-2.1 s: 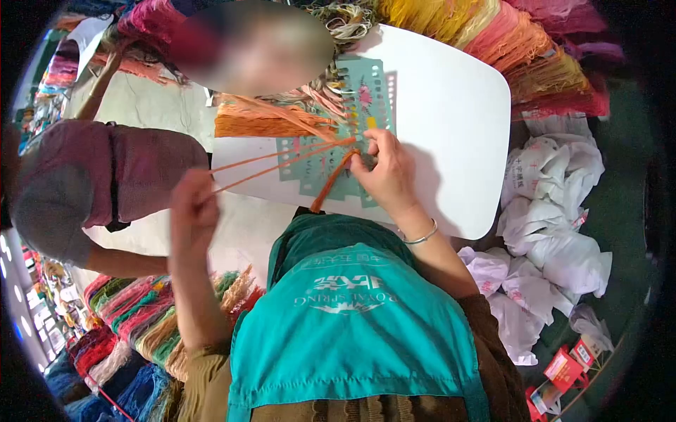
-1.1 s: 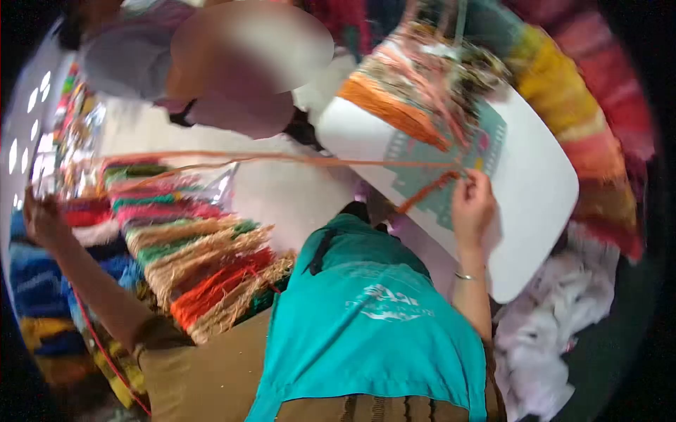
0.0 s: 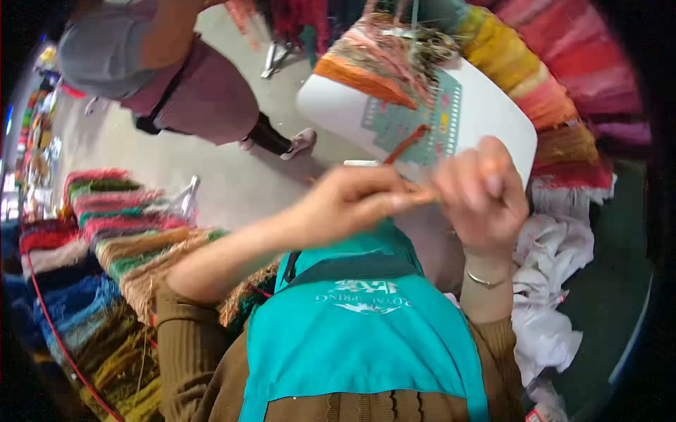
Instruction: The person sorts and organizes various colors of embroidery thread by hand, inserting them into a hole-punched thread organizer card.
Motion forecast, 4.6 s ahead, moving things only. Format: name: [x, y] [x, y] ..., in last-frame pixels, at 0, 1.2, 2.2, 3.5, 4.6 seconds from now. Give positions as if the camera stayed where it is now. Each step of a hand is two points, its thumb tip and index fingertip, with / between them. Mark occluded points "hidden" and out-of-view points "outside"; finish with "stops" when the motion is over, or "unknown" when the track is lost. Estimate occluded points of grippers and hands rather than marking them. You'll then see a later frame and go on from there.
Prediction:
green hole-punched thread card: [441, 129] [460, 110] [452, 111] [448, 110] [445, 116]
salmon thread bundle: [425, 196] [523, 141] [509, 121] [403, 83] [461, 85]
left hand: [407, 205]/[403, 209] [430, 117]/[429, 117] [413, 112]/[412, 116] [294, 90]/[296, 93] [422, 115]/[420, 112]
right hand: [504, 155]/[491, 182] [452, 126]/[450, 126] [437, 127]/[439, 127] [441, 125]/[448, 114] [441, 132]/[446, 118]

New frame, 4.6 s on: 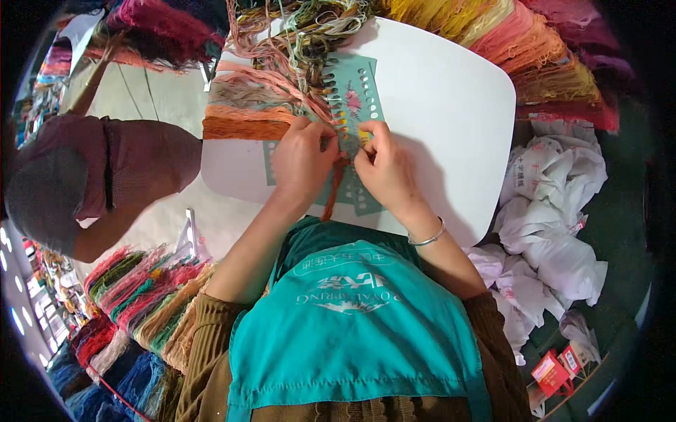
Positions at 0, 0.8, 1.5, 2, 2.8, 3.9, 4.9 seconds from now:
thin pale green thread: [333, 132] [316, 134] [224, 176] [194, 237] [367, 145] [329, 153] [263, 218]
left hand: [330, 140]/[327, 137] [303, 132]/[302, 130] [121, 226]/[125, 219] [203, 267]/[202, 265] [334, 154]/[336, 147] [319, 154]/[318, 153] [189, 274]/[189, 278]
right hand: [362, 153]/[365, 131] [362, 153]/[363, 130] [362, 151]/[363, 131] [350, 171]/[349, 142] [361, 145]/[361, 143] [347, 152]/[355, 142] [359, 144]/[362, 129]

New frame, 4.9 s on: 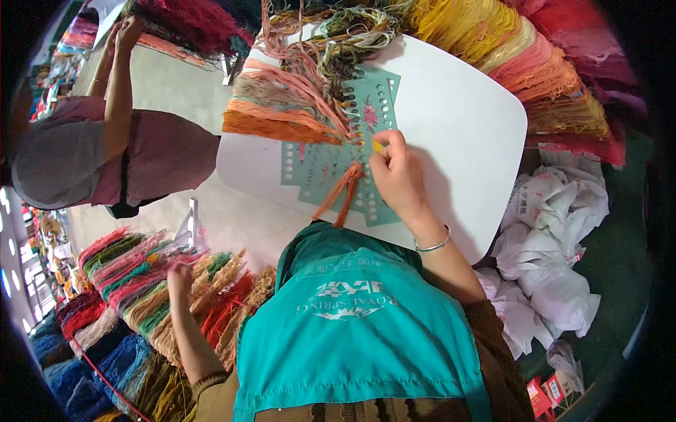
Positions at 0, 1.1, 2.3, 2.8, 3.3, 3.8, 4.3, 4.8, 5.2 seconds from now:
green hole-punched thread card: [376, 145] [449, 167] stops
green hole-punched thread card: hidden [362, 149] [344, 142] [353, 152] stops
dark orange thread bundle: [348, 198] [411, 212] [418, 201] stops
salmon thread bundle: [334, 193] [403, 211] [414, 199] stops
dark orange thread bundle: hidden hidden [272, 130] [273, 131] [281, 133] [301, 134] [315, 147] [318, 155] [222, 209]
left hand: [189, 262]/[189, 266] [330, 151]/[327, 149] [327, 139]/[324, 130] [342, 149]/[339, 146] [337, 154]/[336, 151] [332, 149]/[333, 155] [314, 148]/[314, 153] [291, 158]/[302, 162] [91, 286]/[95, 281]
right hand: [375, 155]/[380, 141] [471, 159]/[488, 139] [346, 164]/[352, 130] [339, 169]/[364, 120] [356, 172]/[370, 126] [356, 173]/[369, 126] [347, 172]/[363, 126] [345, 172]/[364, 125] [339, 172]/[365, 127]

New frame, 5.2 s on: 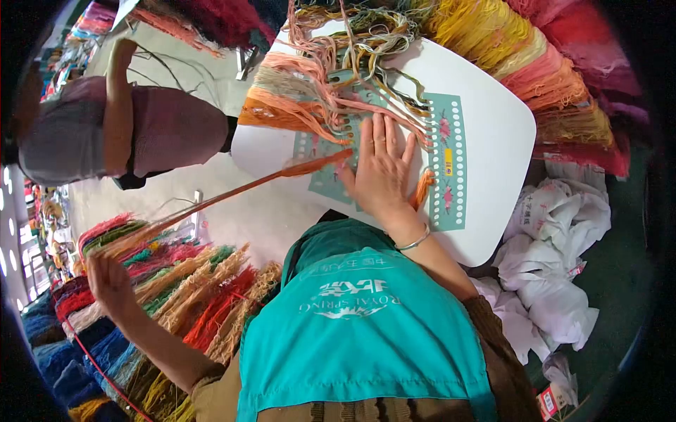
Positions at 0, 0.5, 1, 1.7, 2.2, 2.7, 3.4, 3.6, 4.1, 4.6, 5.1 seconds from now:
dark orange thread bundle: [227, 195] [152, 268] [301, 230] [380, 216] [382, 213] [381, 212] [377, 214] [376, 214] [376, 215] [378, 214] [357, 173]
left hand: [90, 258]/[95, 254] [83, 306]/[85, 302] [316, 233]/[316, 218] [336, 171]/[333, 157] [352, 161]/[355, 153] [343, 163]/[348, 164] [323, 157]/[335, 167] [329, 159]/[342, 173] [336, 170]/[341, 164] [327, 160]/[330, 166] [341, 167]/[355, 180]
right hand: [344, 163]/[371, 120] [343, 164]/[371, 122] [299, 266]/[287, 203] [364, 163]/[366, 157] [365, 158]/[370, 155] [363, 159]/[367, 153] [346, 167]/[362, 151] [346, 169]/[361, 149] [354, 163]/[362, 148] [350, 166]/[362, 151] [341, 163]/[360, 156]

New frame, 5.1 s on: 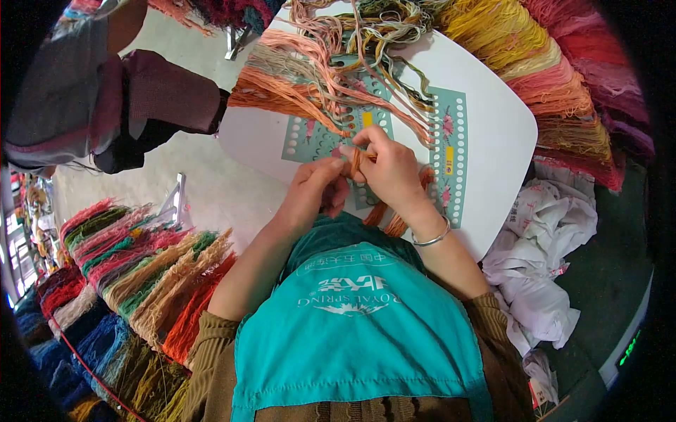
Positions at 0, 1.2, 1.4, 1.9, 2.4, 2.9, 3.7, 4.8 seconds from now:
green hole-punched thread card: [368, 123] [367, 126] [366, 124] [367, 129] [379, 125] [380, 125] [384, 122] [390, 115]
dark orange thread bundle: [357, 167] [277, 175] [274, 161] [273, 189] [348, 164] [359, 161] [377, 158] [377, 158]
salmon thread bundle: hidden hidden hidden [295, 104] [295, 104] [302, 100] [322, 118] [220, 192]
left hand: [340, 160]/[355, 174] [282, 184]/[274, 164] [299, 177]/[288, 169] [238, 190]/[238, 188] [327, 155]/[322, 152] [353, 137]/[346, 135] [319, 135]/[317, 129] [58, 280]/[56, 278]
right hand: [340, 156]/[360, 148] [359, 160]/[358, 147] [358, 156]/[356, 146] [355, 164]/[361, 146] [362, 161]/[370, 138] [362, 159]/[371, 138] [369, 153]/[375, 136] [368, 146]/[375, 124]

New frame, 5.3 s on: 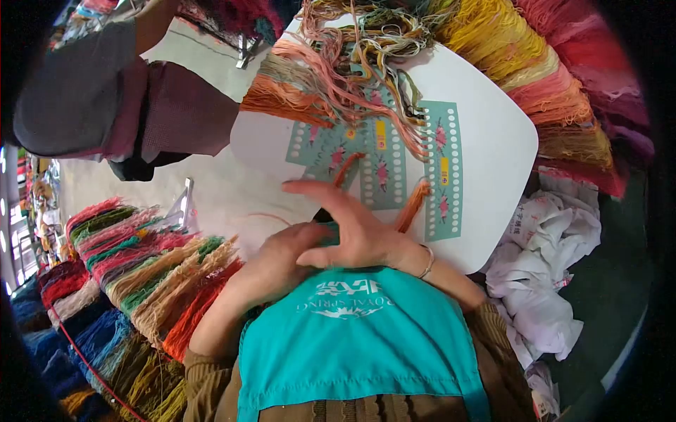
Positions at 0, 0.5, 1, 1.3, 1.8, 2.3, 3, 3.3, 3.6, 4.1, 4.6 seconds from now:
green hole-punched thread card: [381, 140] [381, 140] [382, 134] [383, 132] [381, 130] [378, 129] [377, 129] [378, 127] [377, 132] [371, 138] [370, 140]
salmon thread bundle: [266, 217] [349, 187] [380, 215] [381, 215] [365, 153] [368, 157] [370, 159] [368, 155] [341, 153] [260, 178] [292, 190]
left hand: [319, 264]/[330, 235] [342, 176]/[335, 147] [355, 149]/[358, 142] [359, 146]/[360, 142] [331, 144]/[332, 143] [347, 140]/[358, 161] [353, 158]/[356, 171] [367, 156]/[364, 158] [305, 142]/[319, 145] [153, 205]/[162, 213] [194, 225]/[193, 223]
right hand: [305, 261]/[291, 187] [352, 190]/[350, 172] [377, 150]/[379, 147] [376, 149]/[379, 145] [368, 153]/[378, 144] [364, 155]/[376, 140] [357, 150]/[377, 142] [361, 152]/[379, 141] [362, 156]/[379, 137] [356, 168]/[375, 127] [357, 166]/[375, 127]

